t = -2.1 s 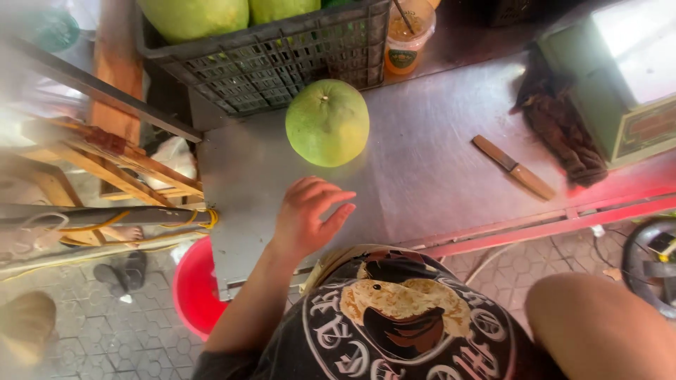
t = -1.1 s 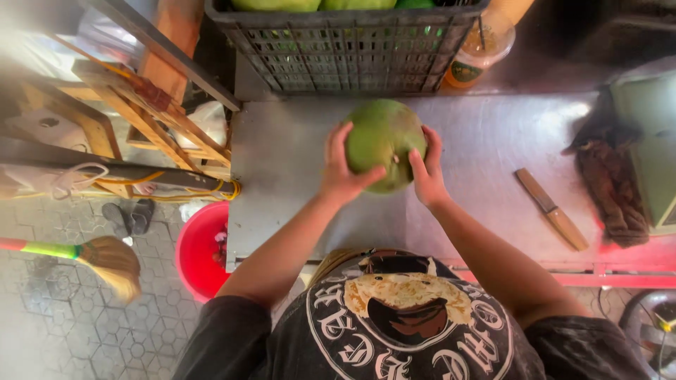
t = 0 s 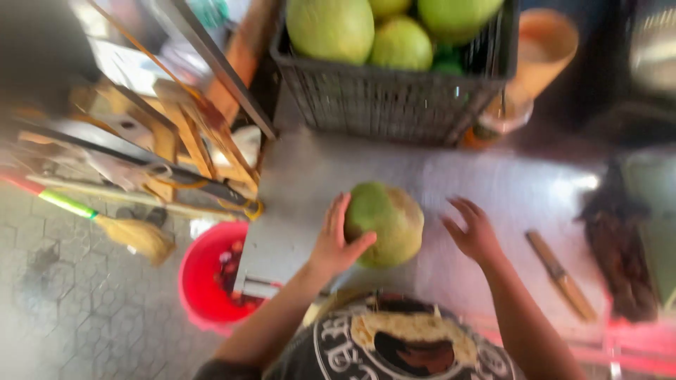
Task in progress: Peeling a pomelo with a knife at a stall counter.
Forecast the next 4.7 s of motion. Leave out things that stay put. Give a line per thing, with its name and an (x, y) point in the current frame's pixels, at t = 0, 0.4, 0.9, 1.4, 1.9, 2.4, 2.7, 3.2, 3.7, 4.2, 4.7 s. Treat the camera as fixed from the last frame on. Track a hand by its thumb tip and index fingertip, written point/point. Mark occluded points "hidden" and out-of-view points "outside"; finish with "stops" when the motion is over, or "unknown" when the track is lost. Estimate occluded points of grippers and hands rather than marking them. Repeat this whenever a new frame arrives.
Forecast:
green pomelo: (382, 224) (385, 214) (383, 214) (370, 222) (373, 238) (373, 227) (375, 218) (376, 218) (374, 211) stops
wooden-handled knife: (560, 275) (564, 253) (613, 231) (572, 202) (435, 206) (442, 229) (421, 228) (449, 229) (419, 220) (411, 204) (411, 213)
brown cloth rag: (618, 248) (618, 248) (675, 227) (531, 225) (319, 126) (299, 144) stops
left hand: (372, 237)/(342, 195) (397, 252)/(413, 194) (396, 230)/(393, 179) (399, 243)/(386, 192) (321, 148)/(316, 122) (381, 251)/(378, 190) (391, 242)/(371, 172) (388, 232)/(372, 170) (392, 239)/(363, 169) (391, 234)/(363, 170) (385, 233)/(362, 169)
right hand: (449, 218)/(455, 200) (563, 272)/(578, 260) (603, 238)/(611, 240) (545, 220)/(549, 223) (447, 220)/(443, 206) (445, 247)/(449, 238) (429, 248)/(436, 233) (461, 232)/(443, 240) (427, 241)/(435, 233) (427, 221)/(430, 215) (427, 234)/(429, 226)

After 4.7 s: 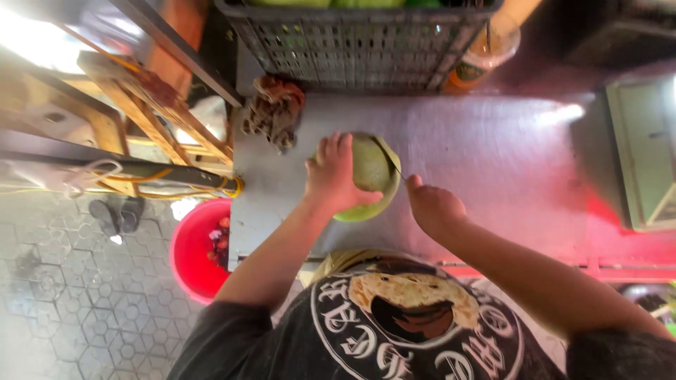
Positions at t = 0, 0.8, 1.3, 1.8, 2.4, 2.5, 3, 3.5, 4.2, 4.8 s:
green pomelo: (358, 177) (354, 173) (368, 186) (367, 182) (356, 179) (351, 169) (353, 169) (342, 160) (338, 162) (328, 152)
wooden-handled knife: (400, 174) (397, 170) (398, 159) (406, 172) (396, 181) (392, 171) (393, 170) (386, 155) (379, 161) (372, 151)
left hand: (375, 198)/(344, 134) (358, 179)/(324, 132) (387, 199)/(344, 148) (377, 189)/(348, 140) (353, 176)/(332, 132) (345, 170)/(327, 130) (346, 158)/(323, 122) (332, 156)/(308, 127) (350, 179)/(320, 113) (325, 155)/(315, 107)
right hand: (418, 194)/(419, 186) (402, 187)/(410, 177) (419, 183)/(419, 175) (420, 198)/(422, 185) (395, 191)/(402, 180) (396, 189)/(401, 180) (397, 180)/(400, 174) (396, 173)/(396, 160) (394, 184)/(394, 170) (374, 151)/(378, 137)

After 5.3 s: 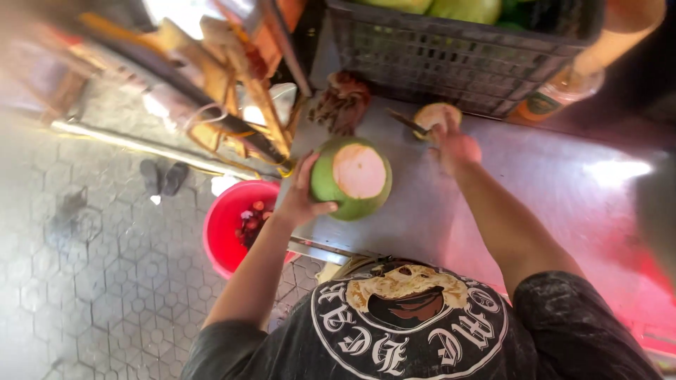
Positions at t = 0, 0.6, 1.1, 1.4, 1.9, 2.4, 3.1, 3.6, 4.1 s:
green pomelo: (351, 178) (332, 179) (323, 192) (323, 192) (327, 186) (370, 191) (439, 210) stops
wooden-handled knife: (425, 133) (472, 115) (440, 176) (418, 188) (436, 201) (416, 180) (543, 227) (520, 185) (422, 178)
brown cloth rag: (341, 102) (341, 102) (341, 102) (341, 102) (341, 102) (341, 102) (343, 94) (359, 133) (404, 144)
round pomelo rind cap: (436, 119) (445, 122) (383, 222) (235, 235) hidden hidden hidden hidden hidden
left hand: (335, 211)/(316, 155) (321, 213)/(289, 170) (378, 251)/(375, 205) (228, 254)/(235, 225) (303, 180)/(287, 153) (341, 175)/(334, 159) (360, 110)/(345, 85) (351, 131)/(358, 137) (413, 149)/(414, 129)
right hand: (431, 151)/(437, 133) (456, 132)/(468, 130) (415, 196)/(424, 196) (405, 203)/(405, 207) (435, 211)/(423, 215) (423, 186)/(411, 192) (550, 246)/(523, 230) (533, 209)/(497, 193) (426, 177)/(435, 166)

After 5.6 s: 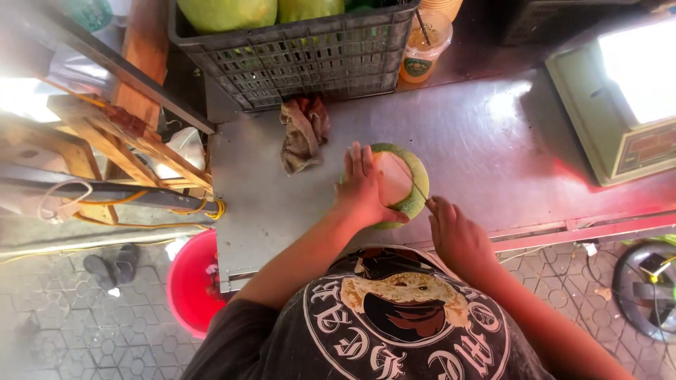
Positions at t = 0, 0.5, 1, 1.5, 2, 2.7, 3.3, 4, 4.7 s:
wooden-handled knife: (427, 198) (430, 184) (432, 180) (435, 190) (434, 209) (424, 203) (433, 194) (428, 207) (418, 187)
strip of pomelo peel: hidden hidden hidden hidden hidden (456, 174) (487, 164) stops
left hand: (406, 222)/(364, 146) (423, 211)/(379, 144) (421, 213)/(385, 144) (417, 214)/(389, 149) (412, 218)/(387, 148) (407, 210)/(385, 138) (399, 212)/(379, 136) (407, 218)/(366, 142) (410, 218)/(370, 152)
right hand: (431, 217)/(438, 201) (443, 203)/(448, 193) (446, 209)/(450, 192) (440, 205)/(448, 202) (435, 222)/(441, 219) (419, 209)/(426, 211) (436, 207)/(434, 209) (431, 220)/(443, 214) (419, 196)/(435, 195)

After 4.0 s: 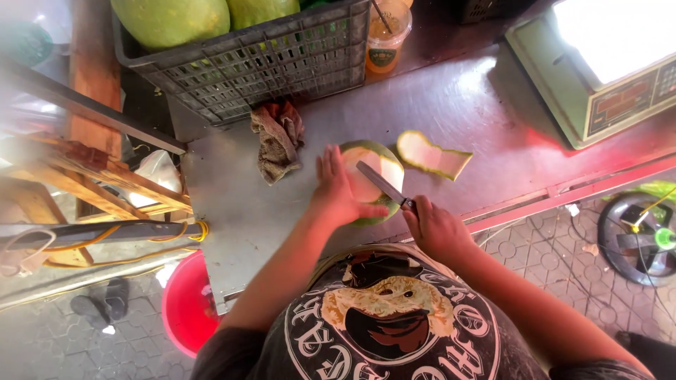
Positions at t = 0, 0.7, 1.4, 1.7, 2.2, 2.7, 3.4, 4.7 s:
wooden-handled knife: (401, 201) (390, 182) (396, 179) (404, 182) (402, 195) (396, 219) (375, 177) (395, 178)
strip of pomelo peel: hidden hidden hidden hidden hidden (407, 156) (435, 147) (435, 147)
left hand: (382, 215)/(330, 145) (386, 215)/(336, 155) (387, 213)/(336, 158) (389, 212)/(338, 156) (387, 217)/(336, 160) (377, 212)/(331, 155) (372, 216)/(325, 157) (377, 215)/(321, 161)
right hand: (406, 214)/(418, 205) (392, 190)/(408, 188) (400, 181)/(407, 192) (407, 181)/(409, 195) (405, 195)/(403, 217) (403, 214)/(396, 238) (382, 187)/(392, 181) (403, 182)/(408, 194)

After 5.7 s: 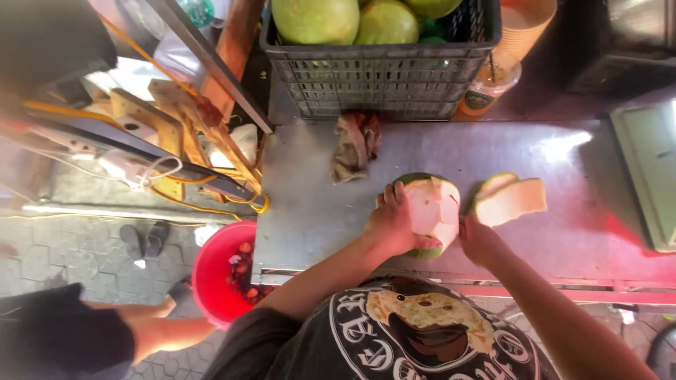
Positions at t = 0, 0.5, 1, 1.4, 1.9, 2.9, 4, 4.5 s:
green pomelo: (425, 214) (420, 216) (418, 215) (416, 213) (410, 210) (399, 220) (414, 235) (413, 233)
wooden-handled knife: (459, 215) (452, 223) (439, 242) (448, 228) (434, 245) (449, 231) (444, 232) (448, 242)
strip of pomelo peel: hidden hidden hidden (462, 186) (476, 189) stops
left hand: (437, 247)/(394, 181) (431, 250)/(391, 183) (426, 248)/(390, 180) (426, 246)/(388, 181) (414, 238)/(387, 174) (387, 246)/(403, 179) (426, 262)/(394, 194) (426, 261)/(391, 195)
right hand: (458, 230)/(463, 225) (447, 242)/(448, 247) (438, 240)/(440, 232) (439, 233)/(437, 231) (435, 253)/(441, 254) (460, 242)/(458, 246) (448, 239)/(454, 246) (453, 240)/(452, 263)

